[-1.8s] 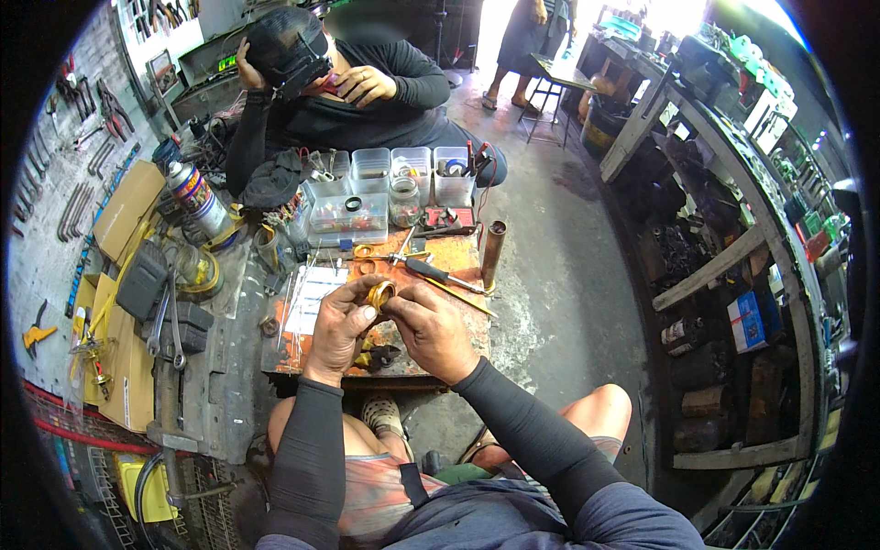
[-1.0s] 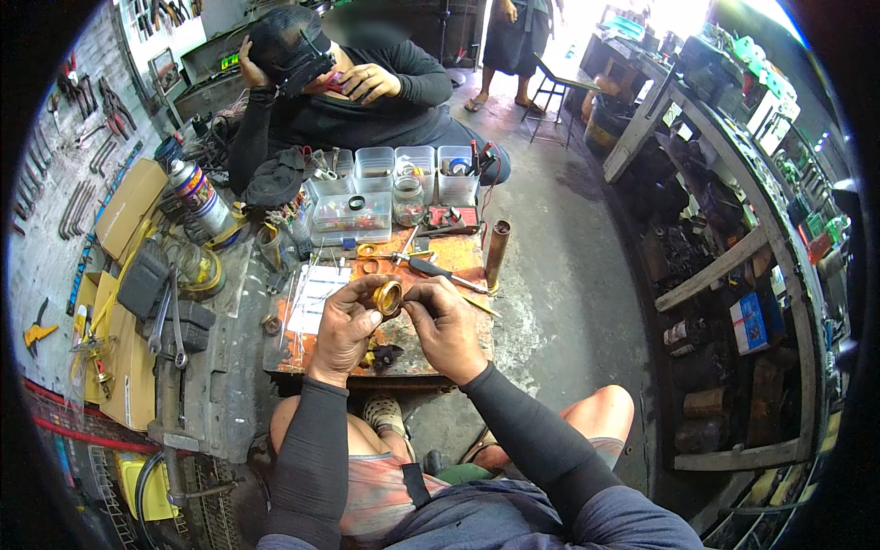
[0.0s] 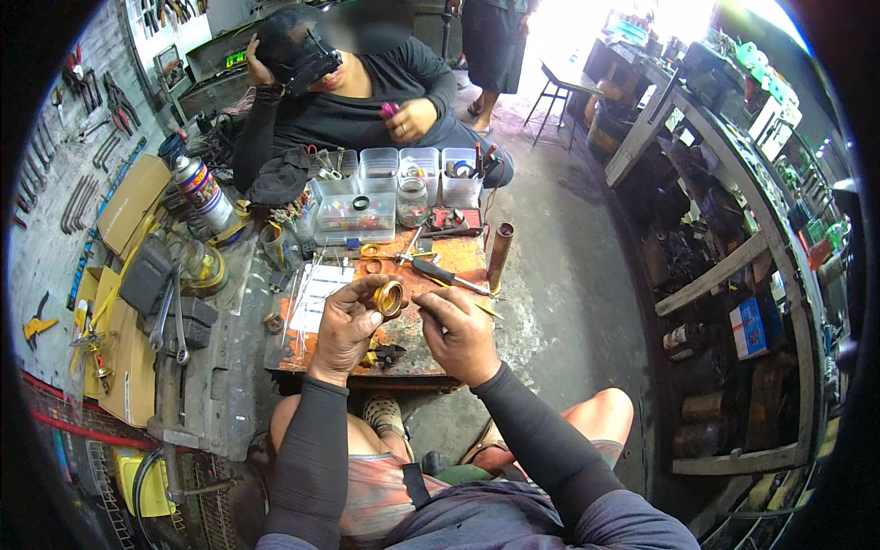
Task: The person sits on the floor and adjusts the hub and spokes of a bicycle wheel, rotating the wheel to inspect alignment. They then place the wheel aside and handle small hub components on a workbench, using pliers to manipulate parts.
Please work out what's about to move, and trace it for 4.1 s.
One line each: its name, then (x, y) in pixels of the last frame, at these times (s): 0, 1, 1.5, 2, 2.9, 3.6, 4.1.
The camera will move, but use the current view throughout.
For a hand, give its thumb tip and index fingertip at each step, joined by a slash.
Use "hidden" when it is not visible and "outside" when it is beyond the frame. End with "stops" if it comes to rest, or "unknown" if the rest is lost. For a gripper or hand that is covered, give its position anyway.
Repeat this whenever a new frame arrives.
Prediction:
left hand: (378, 316)/(383, 279) (365, 305)/(373, 272) (377, 302)/(385, 273) (385, 306)/(391, 277) (386, 308)/(394, 280) (387, 302)/(396, 278) (393, 305)/(400, 281)
right hand: (424, 313)/(416, 297) (405, 296)/(408, 295) (403, 293)/(407, 288) (401, 291)/(409, 288) (400, 294)/(412, 295) (409, 293)/(412, 292) (410, 296)/(417, 294)

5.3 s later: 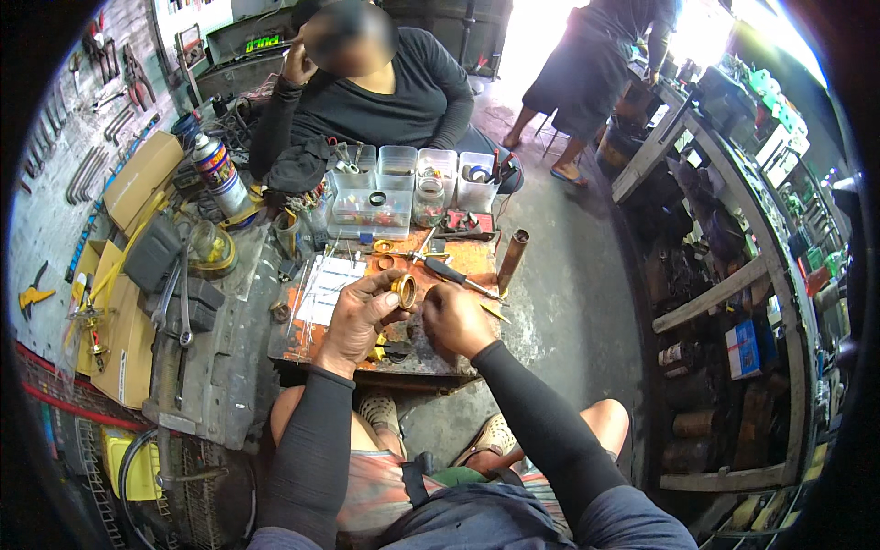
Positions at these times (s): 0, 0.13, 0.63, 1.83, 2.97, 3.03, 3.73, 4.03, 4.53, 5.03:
gold metal hub ring: (404, 291) (404, 284) (405, 287) (375, 281) (379, 289) (381, 288) (392, 286) stops
left hand: (392, 293)/(402, 272) (392, 289)/(401, 270) (398, 293)/(406, 272) (362, 284)/(373, 263) (365, 289)/(377, 271) (367, 288)/(379, 270) (381, 287)/(391, 270) stops
right hand: (428, 300)/(430, 298) (425, 283)/(428, 285) (414, 286)/(422, 286) (435, 302)/(436, 296) (398, 284)/(405, 280) (396, 284)/(404, 279) (398, 279)/(407, 287) (399, 279)/(407, 290) (406, 282)/(415, 285) (409, 278)/(408, 284)

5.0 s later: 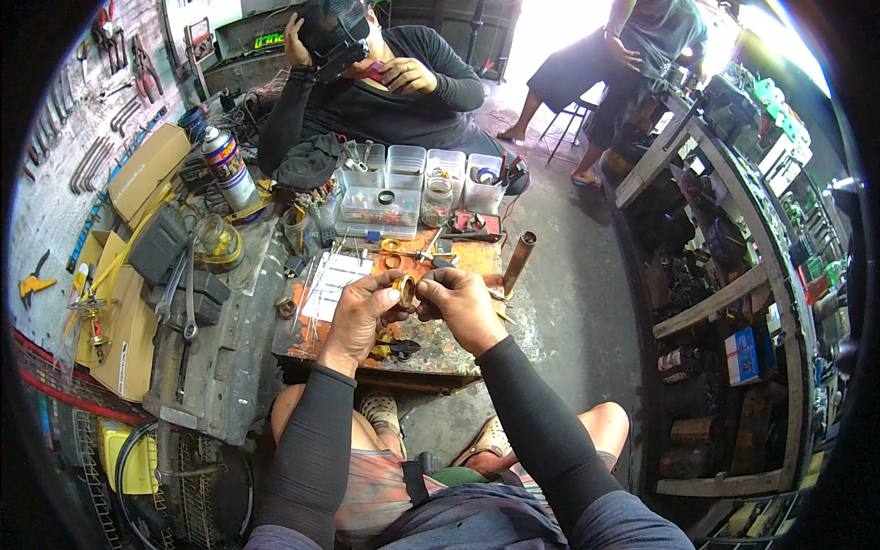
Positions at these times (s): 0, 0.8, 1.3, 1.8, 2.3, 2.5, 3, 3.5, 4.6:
gold metal hub ring: (406, 291) (383, 286) (384, 287) (387, 287) (395, 287) (397, 288) (399, 291) (403, 293) (378, 287)
left hand: (394, 290)/(404, 276) (371, 286)/(380, 271) (371, 286)/(380, 270) (372, 285)/(382, 271) (383, 285)/(393, 273) (386, 288)/(396, 276) (390, 291)/(398, 281) (391, 290)/(400, 281) (361, 285)/(372, 271)
right hand: (418, 282)/(417, 288) (427, 292)/(430, 289) (405, 296)/(411, 296) (413, 293)/(419, 294) (404, 284)/(413, 287) (402, 287)/(414, 290) (402, 291)/(412, 300) (412, 289)/(412, 294) (404, 299)/(409, 298)

